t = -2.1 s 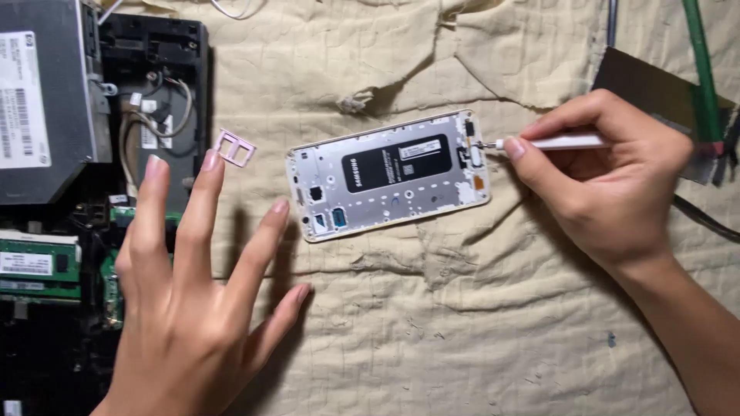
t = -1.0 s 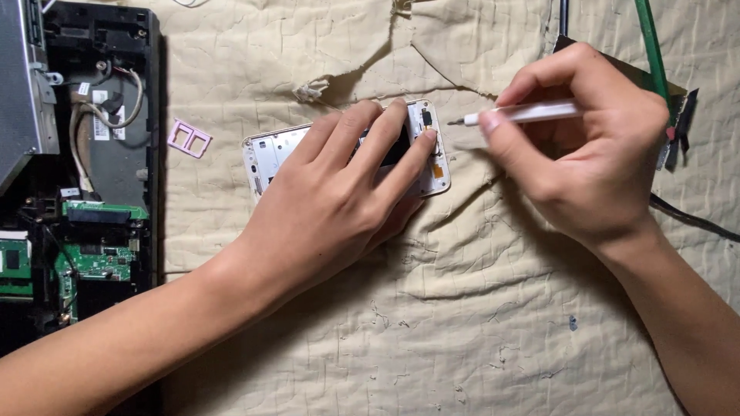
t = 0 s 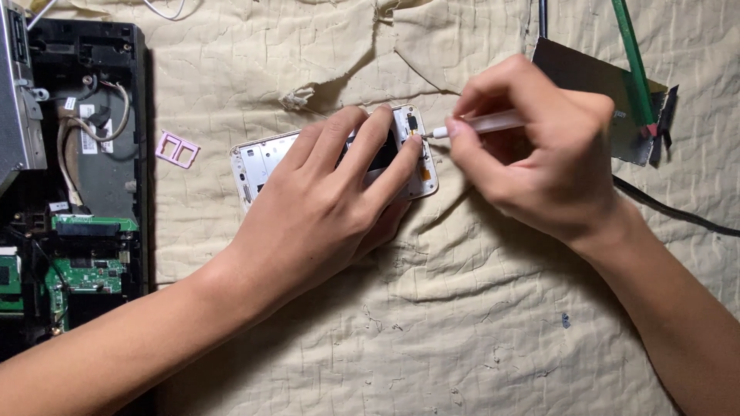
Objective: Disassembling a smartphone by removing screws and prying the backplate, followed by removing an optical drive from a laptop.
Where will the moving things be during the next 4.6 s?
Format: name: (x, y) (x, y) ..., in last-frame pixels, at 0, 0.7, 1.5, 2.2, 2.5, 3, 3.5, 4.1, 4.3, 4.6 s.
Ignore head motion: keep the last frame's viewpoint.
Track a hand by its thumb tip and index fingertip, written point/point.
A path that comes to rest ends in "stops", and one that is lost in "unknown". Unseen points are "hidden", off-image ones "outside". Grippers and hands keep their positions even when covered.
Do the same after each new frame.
white precision screwdriver: (480, 125) (437, 129) (430, 129) (425, 129) (450, 111) (429, 134) (453, 120) (455, 126) (460, 116) (455, 119)
left hand: (389, 187)/(409, 129) (392, 192)/(406, 128) (399, 189)/(401, 132) (398, 184)/(396, 132) (399, 186)/(393, 136) (394, 181)/(388, 136) (396, 187)/(393, 136) stops
right hand: (456, 121)/(460, 106) (456, 114)/(449, 93) (428, 93)/(445, 74) (453, 133)/(441, 106) (440, 90)/(447, 78) (446, 124)/(449, 111) (455, 131)/(434, 102) (466, 148)/(455, 127) (454, 130)/(447, 124) (441, 126)/(457, 128)

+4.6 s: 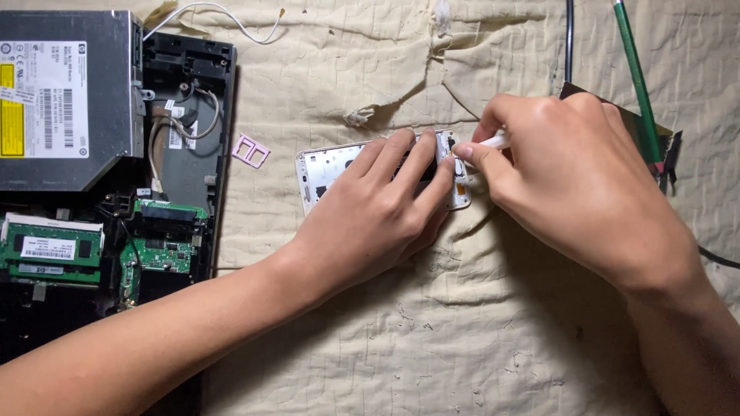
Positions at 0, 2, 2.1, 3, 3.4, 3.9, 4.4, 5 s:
white precision screwdriver: (494, 142) (531, 56) (531, 54) (518, 110) (487, 124) (486, 127) (488, 131) (437, 127)
left hand: (438, 197)/(441, 149) outside unknown
right hand: (482, 147)/(494, 150) (496, 62)/(506, 55) (499, 56)/(509, 51) (490, 108)/(505, 93) (457, 139)/(462, 115) (456, 137)/(462, 118) (452, 142)/(455, 123) (441, 138)/(443, 127)

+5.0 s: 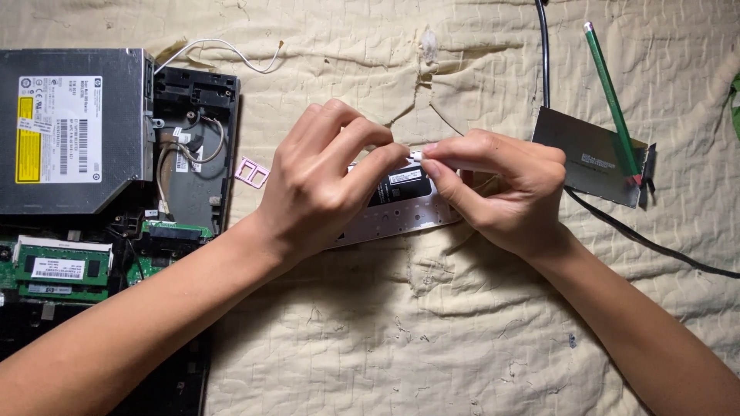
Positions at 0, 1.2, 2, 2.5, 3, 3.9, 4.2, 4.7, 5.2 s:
white precision screwdriver: (423, 156) (456, 162) (458, 163) stops
left hand: (397, 147)/(398, 147) (405, 162)/(392, 151) (402, 158)/(402, 152) (413, 163)/(400, 154) (409, 167)/(399, 156) (403, 167)/(398, 163) stops

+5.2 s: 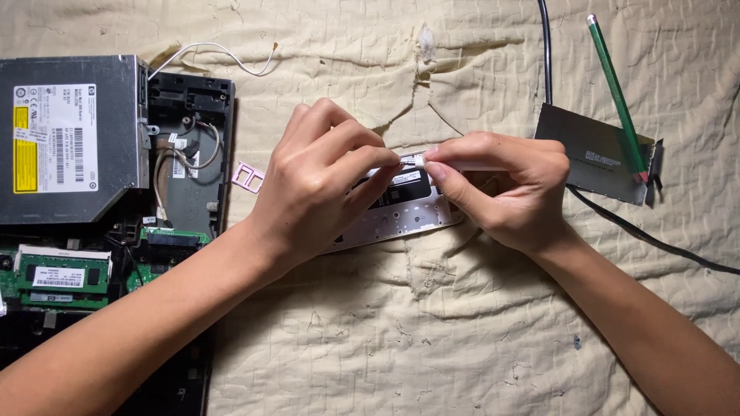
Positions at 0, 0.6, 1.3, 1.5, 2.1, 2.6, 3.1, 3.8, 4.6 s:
white precision screwdriver: (462, 165) (459, 165) (460, 166) (461, 166) (493, 198) (472, 201) (454, 197) (468, 197) (457, 198)
left hand: (398, 165)/(391, 164) (402, 165)/(394, 160) (403, 170)/(395, 164) (408, 179)/(395, 157) (421, 268)/(446, 211) (420, 268)/(442, 215) (419, 262)/(441, 214) stops
right hand: (432, 171)/(432, 156) (432, 170)/(431, 155) (431, 174)/(431, 157) (432, 174)/(433, 156) (487, 204)/(480, 195) (479, 206)/(475, 196) (473, 193)/(460, 170) (472, 188)/(468, 162) (472, 179)/(472, 176)

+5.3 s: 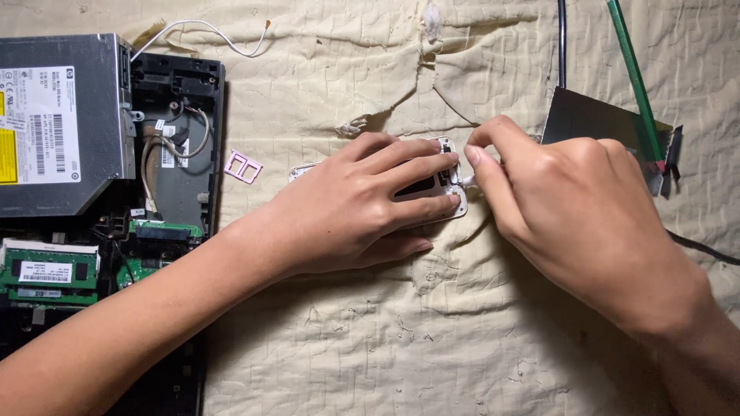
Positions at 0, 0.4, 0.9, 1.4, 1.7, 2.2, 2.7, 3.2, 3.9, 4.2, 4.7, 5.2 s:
white precision screwdriver: (471, 180) (473, 180) (477, 178) (567, 121) (630, 82) (536, 79) (541, 82) (553, 90) (710, 25) (686, 58) (645, 112) hidden
gray phone display panel: (606, 127) (606, 127) (606, 127) (606, 127) (606, 127) (606, 127) (606, 127) (606, 127) (606, 127) (606, 127) (651, 139) hidden
left hand: (429, 244)/(452, 197) (429, 243)/(453, 196) (430, 243)/(455, 194) (428, 244)/(453, 196) (432, 244)/(460, 202) (434, 160)/(430, 128) (320, 294)/(289, 196) (289, 302)/(270, 232) (280, 295)/(262, 229) (283, 293)/(268, 225) (289, 292)/(275, 226) (286, 291)/(268, 225)
right hand: (484, 152)/(489, 151) (487, 187)/(486, 180) (492, 188)/(484, 161) (481, 189)/(484, 197) (595, 98)/(574, 84) (540, 47)/(523, 72) (531, 62)/(528, 63) (547, 87)/(532, 43) outside/(694, 21) (701, 81)/(673, 81) (594, 176)/(626, 68) (537, 295)/(552, 176)

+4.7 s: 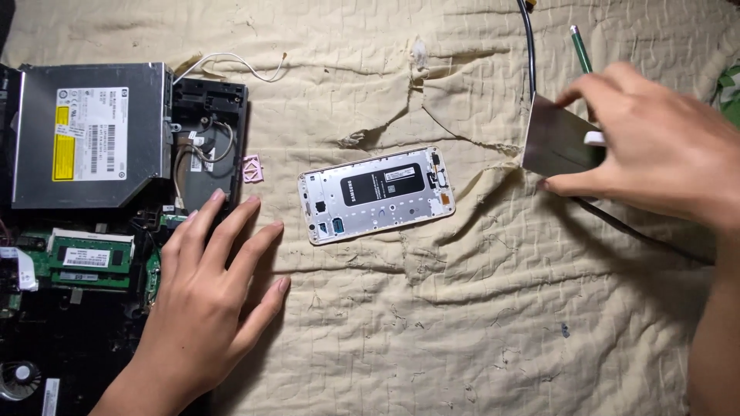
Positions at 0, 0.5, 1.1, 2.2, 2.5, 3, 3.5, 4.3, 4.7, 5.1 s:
white precision screwdriver: (594, 138) hidden hidden (442, 177) (442, 183) (470, 171) (466, 176) hidden hidden hidden
opened Samsung phone frame: (377, 195) (377, 195) (377, 195) (303, 221) (297, 221) (367, 195) (369, 196) (366, 200) (368, 200) (368, 193)
gray phone display panel: (571, 144) (439, 221) (353, 212) (342, 183) (336, 183) (340, 184) (335, 186) (324, 193) (335, 194) (340, 191)
left hand: (284, 286)/(275, 225) (281, 284)/(269, 222) (277, 279)/(260, 219) (313, 255)/(300, 169) (317, 244)/(305, 166) (325, 242)/(312, 175) (329, 240)/(312, 173) (329, 239)/(307, 174) (327, 247)/(320, 196) (305, 230)/(326, 188)
right hand: (557, 192)/(576, 103) (492, 275)/(491, 168) (431, 209)/(405, 170) (389, 243)/(384, 150) (386, 244)/(388, 142) (420, 199)/(412, 140) (423, 201)/(410, 146) (424, 221)/(396, 197) (420, 218)/(396, 193) (436, 205)/(397, 187)

